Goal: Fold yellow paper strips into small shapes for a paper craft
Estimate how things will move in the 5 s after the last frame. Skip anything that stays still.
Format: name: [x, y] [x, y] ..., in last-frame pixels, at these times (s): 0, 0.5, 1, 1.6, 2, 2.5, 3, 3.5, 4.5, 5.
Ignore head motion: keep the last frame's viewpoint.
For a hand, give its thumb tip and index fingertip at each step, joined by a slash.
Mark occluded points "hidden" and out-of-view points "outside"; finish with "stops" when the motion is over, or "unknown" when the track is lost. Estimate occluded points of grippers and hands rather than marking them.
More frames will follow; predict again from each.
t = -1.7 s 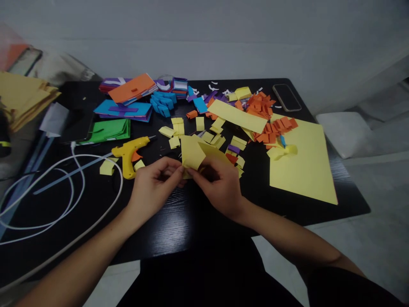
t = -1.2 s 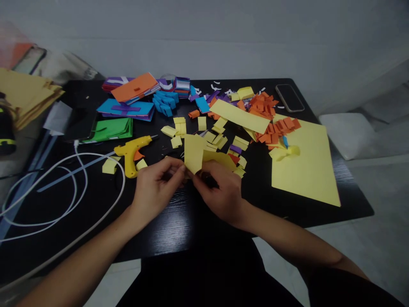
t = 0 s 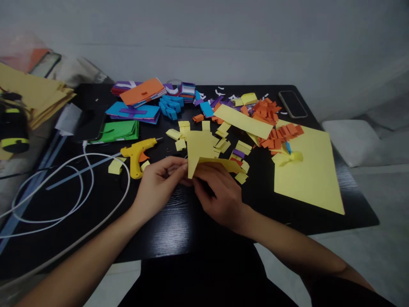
folded yellow paper: [201, 152] [202, 151] [202, 153] [203, 155] [200, 155] [195, 158] [188, 160] [198, 162] [201, 164] [197, 165]
left hand: [192, 167]/[191, 168] [185, 164]/[181, 157] [188, 167]/[183, 165] [188, 165]/[179, 166] [187, 166]/[178, 162] [181, 163]/[182, 157] [168, 167]/[179, 158] [179, 176]/[184, 153] [185, 170]/[186, 172] [189, 171]/[185, 169]
right hand: [197, 180]/[188, 175] [194, 194]/[179, 187] [195, 169]/[195, 172] [195, 169]/[191, 173] [194, 171]/[193, 173] [190, 176]/[192, 169] [221, 172]/[198, 162] [207, 162]/[219, 150] [199, 170]/[198, 163] [198, 172]/[197, 162]

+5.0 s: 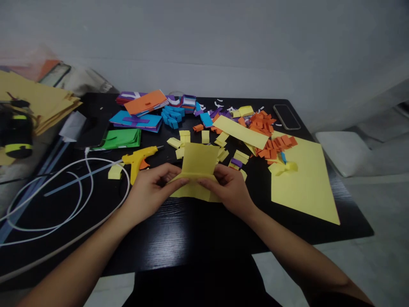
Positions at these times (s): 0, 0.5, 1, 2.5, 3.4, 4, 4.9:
folded yellow paper: [197, 174] [194, 172] [191, 192] [187, 209] [192, 212] [193, 238] [195, 211]
left hand: [189, 179]/[185, 177] [186, 171]/[183, 176] [183, 189]/[175, 199] [185, 257]/[191, 235] [184, 252]/[190, 232] [169, 244]/[170, 232] [185, 224]/[200, 211]
right hand: [198, 181]/[198, 171] [201, 175]/[199, 174] [197, 191]/[201, 186] [202, 223]/[180, 214] [207, 233]/[196, 218] [218, 245]/[212, 233] [209, 212]/[205, 208]

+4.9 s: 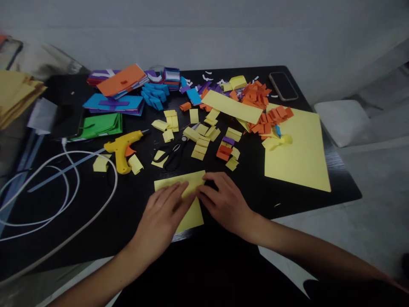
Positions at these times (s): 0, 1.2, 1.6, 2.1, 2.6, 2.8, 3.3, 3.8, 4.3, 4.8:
folded yellow paper: [188, 193] [185, 190] [185, 189] [185, 188] [185, 188] [185, 188] [184, 187] [179, 195] stops
left hand: [179, 205]/[193, 192] [181, 221]/[194, 200] [181, 218]/[194, 199] [183, 216]/[195, 196] [182, 217]/[196, 196] [182, 216]/[196, 196] [184, 216]/[195, 198] [165, 218]/[173, 204] [159, 218]/[163, 199] [169, 220]/[173, 198]
right hand: [202, 192]/[198, 188] [206, 205]/[194, 196] [206, 208]/[194, 198] [206, 206]/[195, 197] [208, 203]/[199, 195] [211, 196]/[202, 187] [198, 207]/[186, 198] [192, 205]/[179, 193] [192, 206]/[180, 192] [194, 207]/[186, 194]

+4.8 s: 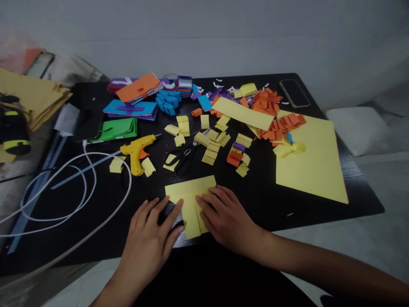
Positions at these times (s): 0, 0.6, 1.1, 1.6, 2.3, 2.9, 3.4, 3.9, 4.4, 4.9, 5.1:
folded yellow paper: [191, 200] [192, 201] [191, 204] [192, 176] [194, 160] [189, 159] [192, 176] [196, 159] [194, 157] [189, 154] [192, 156]
left hand: [178, 224]/[183, 201] [182, 220]/[185, 203] [171, 203]/[164, 184] [189, 178]/[186, 175] [189, 156]/[183, 156] [183, 150]/[166, 146] [188, 163]/[180, 154] [180, 168]/[182, 149] [180, 156]/[169, 138] [183, 153]/[179, 154] [184, 158]/[181, 156]
right hand: [204, 212]/[196, 198] [206, 211]/[199, 199] [201, 201]/[196, 194] [209, 172]/[216, 157] [201, 155]/[206, 147] [201, 159]/[209, 136] [193, 177]/[191, 168] [202, 159]/[208, 137] [203, 159]/[215, 132] [204, 155]/[204, 146] [200, 159]/[202, 153]

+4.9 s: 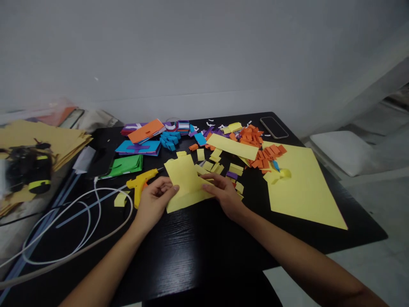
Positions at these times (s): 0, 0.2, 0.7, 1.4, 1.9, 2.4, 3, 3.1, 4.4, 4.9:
folded yellow paper: [187, 185] [190, 187] [191, 200] [190, 199] [192, 200] [192, 202] [191, 207] stops
left hand: [182, 185]/[179, 185] [183, 190]/[181, 188] [178, 191]/[186, 191] [181, 195]/[185, 185] [186, 194]/[186, 191] [187, 195]/[187, 194] [188, 196]/[188, 196] [189, 197]/[189, 196] [185, 193]/[185, 196] [186, 194]/[185, 197]
right hand: [200, 186]/[200, 177] [197, 190]/[199, 184] [203, 188]/[199, 188] [194, 197]/[193, 189] [194, 195]/[192, 191] [194, 196]/[193, 193] [194, 197]/[193, 195] [193, 197]/[193, 195] [199, 196]/[194, 189] [202, 190]/[195, 190]

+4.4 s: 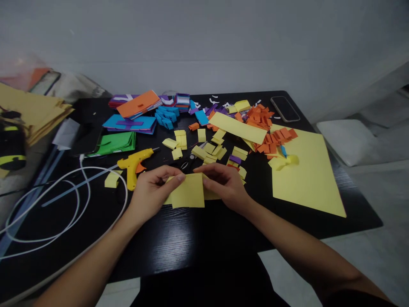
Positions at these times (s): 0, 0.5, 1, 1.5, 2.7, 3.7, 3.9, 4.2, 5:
folded yellow paper: [189, 190] [191, 191] [191, 193] [191, 192] [194, 193] [191, 199] [184, 192] [189, 197] [191, 195]
left hand: [184, 176]/[183, 180] [185, 178]/[184, 180] [187, 181]/[186, 182] [187, 180]/[186, 181] [179, 176]/[180, 183] [186, 184]/[186, 189] [177, 176]/[176, 183] [185, 182]/[184, 188] [182, 181]/[179, 187]
right hand: [200, 180]/[194, 173] [203, 175]/[196, 174] [195, 179]/[194, 182] [194, 182]/[191, 181] [196, 180]/[195, 181] [198, 185]/[199, 186] [206, 171]/[207, 173] [196, 184]/[198, 185] [195, 182]/[197, 186]

